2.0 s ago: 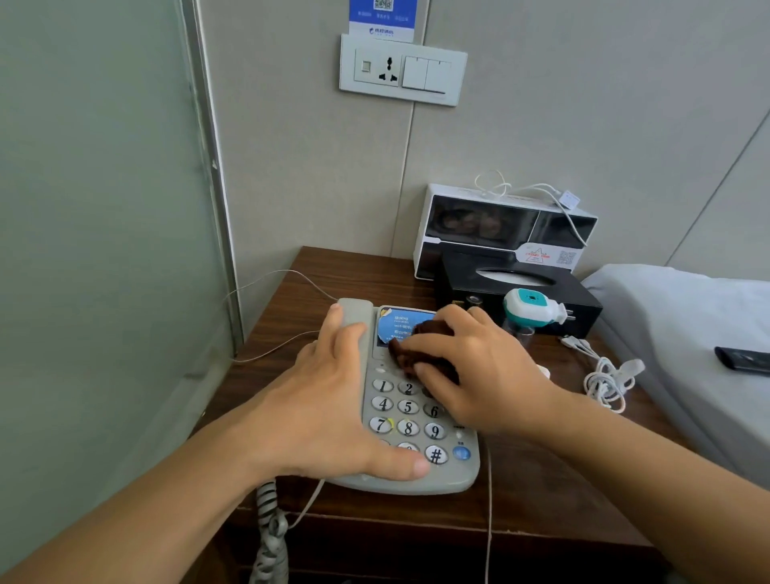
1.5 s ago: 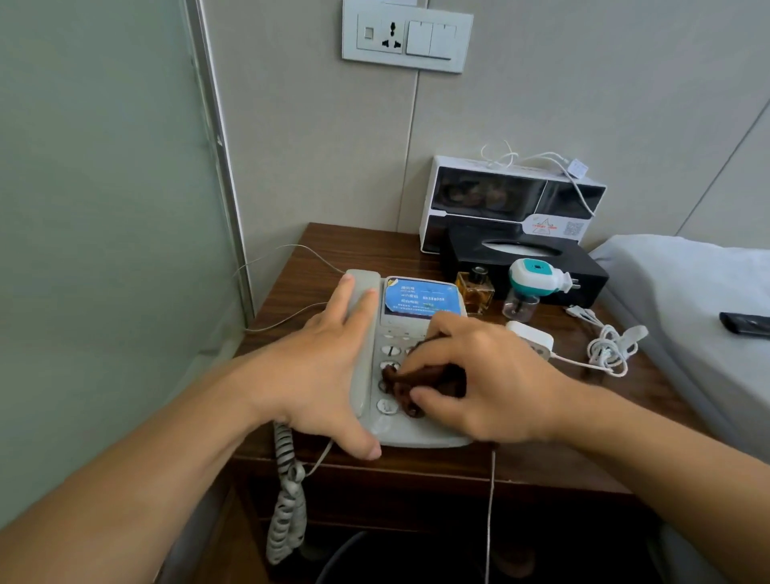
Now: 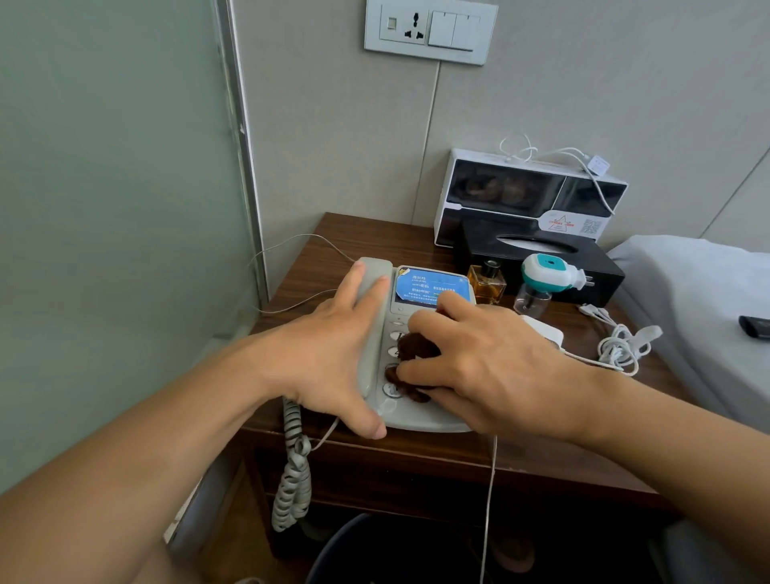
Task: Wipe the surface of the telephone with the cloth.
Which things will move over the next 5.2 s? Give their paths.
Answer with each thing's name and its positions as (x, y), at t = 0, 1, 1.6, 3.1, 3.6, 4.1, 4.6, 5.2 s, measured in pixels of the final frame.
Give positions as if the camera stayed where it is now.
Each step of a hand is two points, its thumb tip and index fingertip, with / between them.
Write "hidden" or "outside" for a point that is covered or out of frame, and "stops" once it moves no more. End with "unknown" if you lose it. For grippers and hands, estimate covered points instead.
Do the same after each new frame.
dark brown cloth: (413, 364) (442, 353) (467, 326) (449, 342) (429, 345) (422, 348) (410, 366) (434, 371)
left hand: (382, 437)/(389, 270) (381, 437)/(384, 269) (381, 436)/(383, 268) (385, 434)/(407, 371) (384, 443)/(384, 289) (388, 440)/(382, 286) stops
right hand: (422, 385)/(409, 380) (437, 355)/(420, 344) (451, 336)/(438, 310) (439, 350)/(415, 332) (429, 368)/(398, 359) (418, 358)/(397, 347) (399, 395)/(379, 385) (424, 391)/(407, 376)

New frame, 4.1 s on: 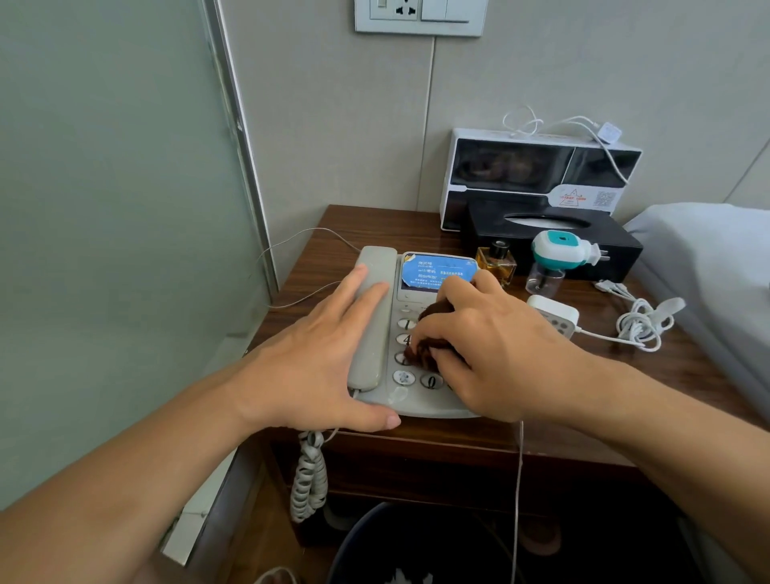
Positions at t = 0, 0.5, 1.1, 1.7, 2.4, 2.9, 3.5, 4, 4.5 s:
dark brown cloth: (430, 334) (418, 352) (443, 357) (410, 369) (437, 344) (425, 342) (372, 278) (374, 268) (379, 287)
left hand: (400, 428)/(386, 273) (393, 430)/(383, 277) (393, 431)/(381, 276) (393, 433)/(386, 275) (395, 433)/(382, 273) (394, 434)/(376, 270) (395, 395)/(376, 280) (402, 378)/(360, 269) (405, 390)/(365, 275)
right hand: (426, 343)/(404, 335) (408, 382)/(388, 373) (434, 377)/(416, 362) (414, 411)/(388, 401) (433, 358)/(405, 345) (423, 365)/(402, 358) (359, 273)/(352, 242) (362, 269)/(348, 256) (364, 290)/(350, 278)

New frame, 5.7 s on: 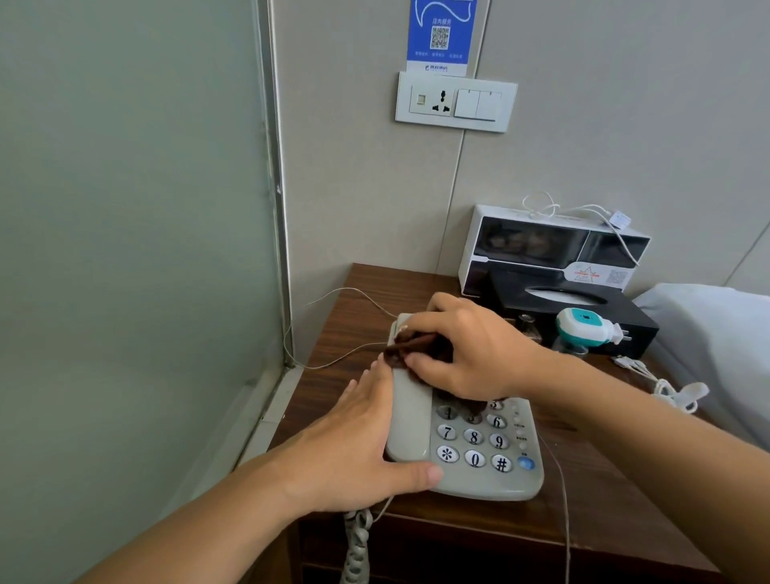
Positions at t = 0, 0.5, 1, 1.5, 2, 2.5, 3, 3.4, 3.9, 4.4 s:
dark brown cloth: (423, 350) (470, 305) (516, 324) (462, 318) (411, 291) (420, 307) (414, 338) (405, 319) (425, 289) (510, 307)
grey telephone handset: (410, 390) (409, 380) (390, 350) (344, 331) (357, 342) (361, 349) (341, 365) (336, 363) (365, 356) (323, 327)
left hand: (447, 469)/(397, 336) (474, 409)/(406, 364) (403, 363)/(425, 329) (370, 368)/(350, 320) (382, 385)/(355, 318) (391, 400)/(380, 317) (374, 408)/(382, 311) (360, 384)/(405, 351) (384, 408)/(383, 319) (360, 367)/(330, 278)
right hand: (408, 358)/(398, 341) (452, 291)/(454, 302) (496, 315)/(483, 297) (445, 306)/(431, 278) (394, 291)/(391, 257) (399, 303)/(399, 268) (399, 332)/(396, 302) (395, 312)/(394, 282) (407, 283)/(406, 255) (485, 293)/(483, 279)

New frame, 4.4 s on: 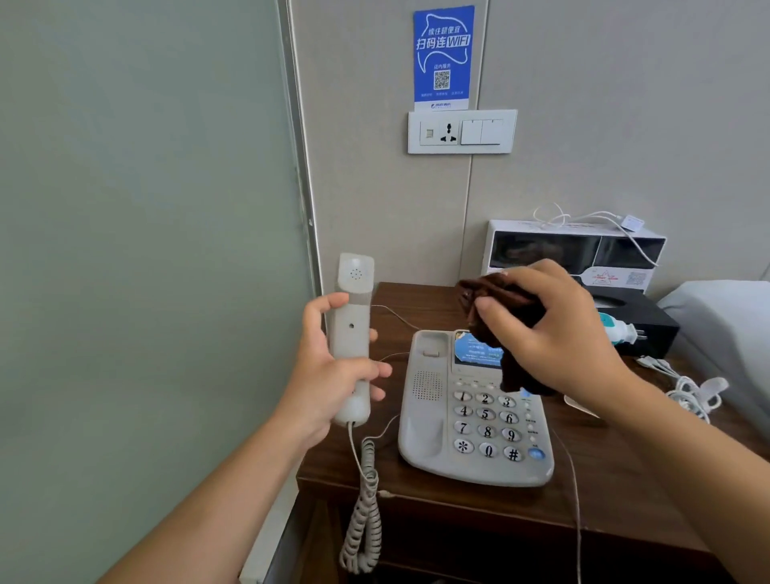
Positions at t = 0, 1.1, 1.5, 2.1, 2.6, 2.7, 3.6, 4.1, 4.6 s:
dark brown cloth: (505, 313) (436, 349) (431, 342) (479, 319) (567, 364) (571, 370) (608, 388) (611, 385) (629, 387)
grey telephone base with keypad: (475, 408) (475, 408) (475, 408) (475, 408) (475, 408) (475, 408) (475, 408) (474, 399) (467, 394)
grey telephone handset: (351, 340) (350, 355) (358, 351) (370, 345) (425, 369) (427, 372) (424, 375) stops
left hand: (382, 372)/(354, 298) (355, 331)/(355, 326) (363, 327)/(361, 321) (373, 329)/(371, 311) (436, 347)/(420, 333) (443, 349)/(423, 337) (457, 363)/(427, 341) (549, 437)/(468, 355) (548, 467)/(482, 363)
right hand: (483, 302)/(480, 291) (417, 359)/(407, 340) (411, 339)/(399, 331) (448, 307)/(448, 306) (538, 351)/(519, 336) (549, 355)/(531, 335) (581, 365)/(563, 350) (590, 365)/(574, 344) (601, 364)/(585, 343)

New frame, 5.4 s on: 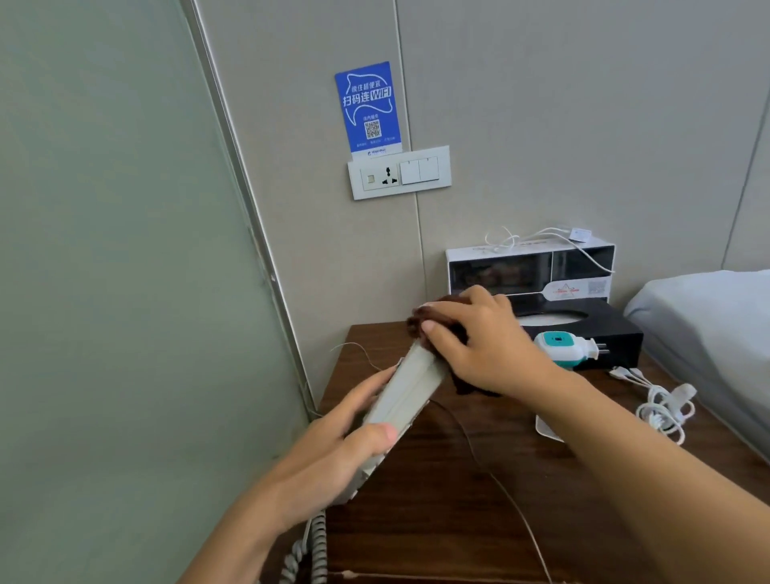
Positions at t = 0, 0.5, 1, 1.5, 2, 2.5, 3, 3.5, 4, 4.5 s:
dark brown cloth: (445, 328) (472, 342) (465, 352) (475, 348) (475, 355) (424, 365) (408, 359) (374, 377) (398, 367) (399, 374)
grey telephone base with keypad: (395, 407) (405, 396) (404, 412) (410, 401) (389, 399) (364, 397) (356, 395) (346, 400) stops
left hand: (398, 430)/(407, 361) (398, 430)/(407, 359) (407, 449)/(411, 365) (404, 442)/(408, 358) (375, 411)/(390, 355) (343, 367)/(361, 332) (328, 396)/(335, 340) (328, 420)/(320, 362) stops
right hand: (429, 321)/(420, 299) (443, 320)/(434, 305) (436, 348)/(431, 340) (447, 329)/(453, 333) (447, 327)/(447, 325) (405, 331)/(402, 324) (392, 323)/(388, 323) (371, 389)/(361, 353) (394, 376)/(388, 345) (396, 376)/(383, 351)

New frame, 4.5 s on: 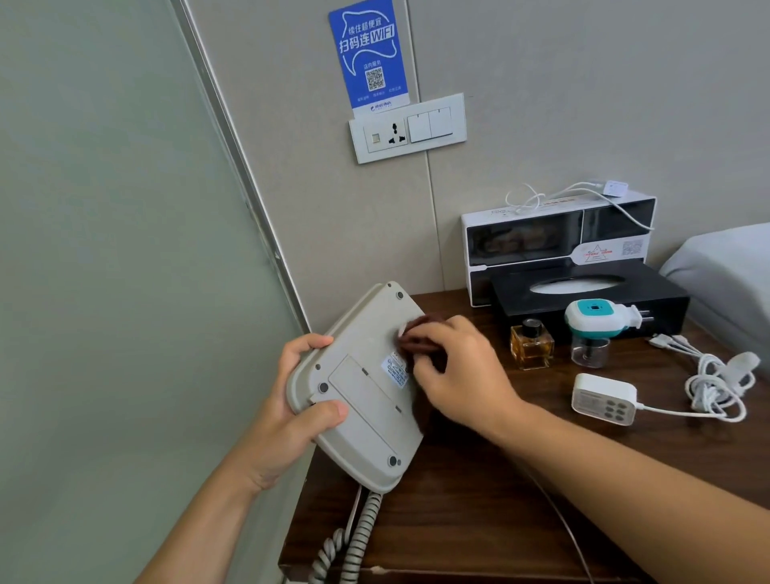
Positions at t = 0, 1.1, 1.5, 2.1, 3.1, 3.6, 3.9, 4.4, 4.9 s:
dark brown cloth: (421, 355) (408, 355) (407, 351) (442, 397) (571, 428) (584, 534) stops
grey telephone base with keypad: (365, 383) (365, 383) (365, 383) (375, 382) (409, 384) (471, 377) (476, 399) (471, 403) (470, 405)
grey telephone handset: hidden hidden hidden hidden (368, 381) (371, 421) (371, 421) (374, 413) (382, 385)
left hand: (344, 413)/(330, 349) (347, 409)/(333, 346) (349, 412)/(334, 346) (350, 410)/(333, 344) (403, 401)/(394, 332) (520, 441)/(504, 344) (522, 494)/(485, 366) (382, 386)/(366, 362) (386, 374)/(373, 389)
right hand: (417, 357)/(400, 330) (399, 333)/(387, 305) (403, 358)/(384, 332) (435, 397)/(442, 384) (532, 394)/(520, 376) (499, 351)/(489, 396) (516, 389)/(533, 330) (518, 471)/(512, 359) (532, 475)/(518, 372)

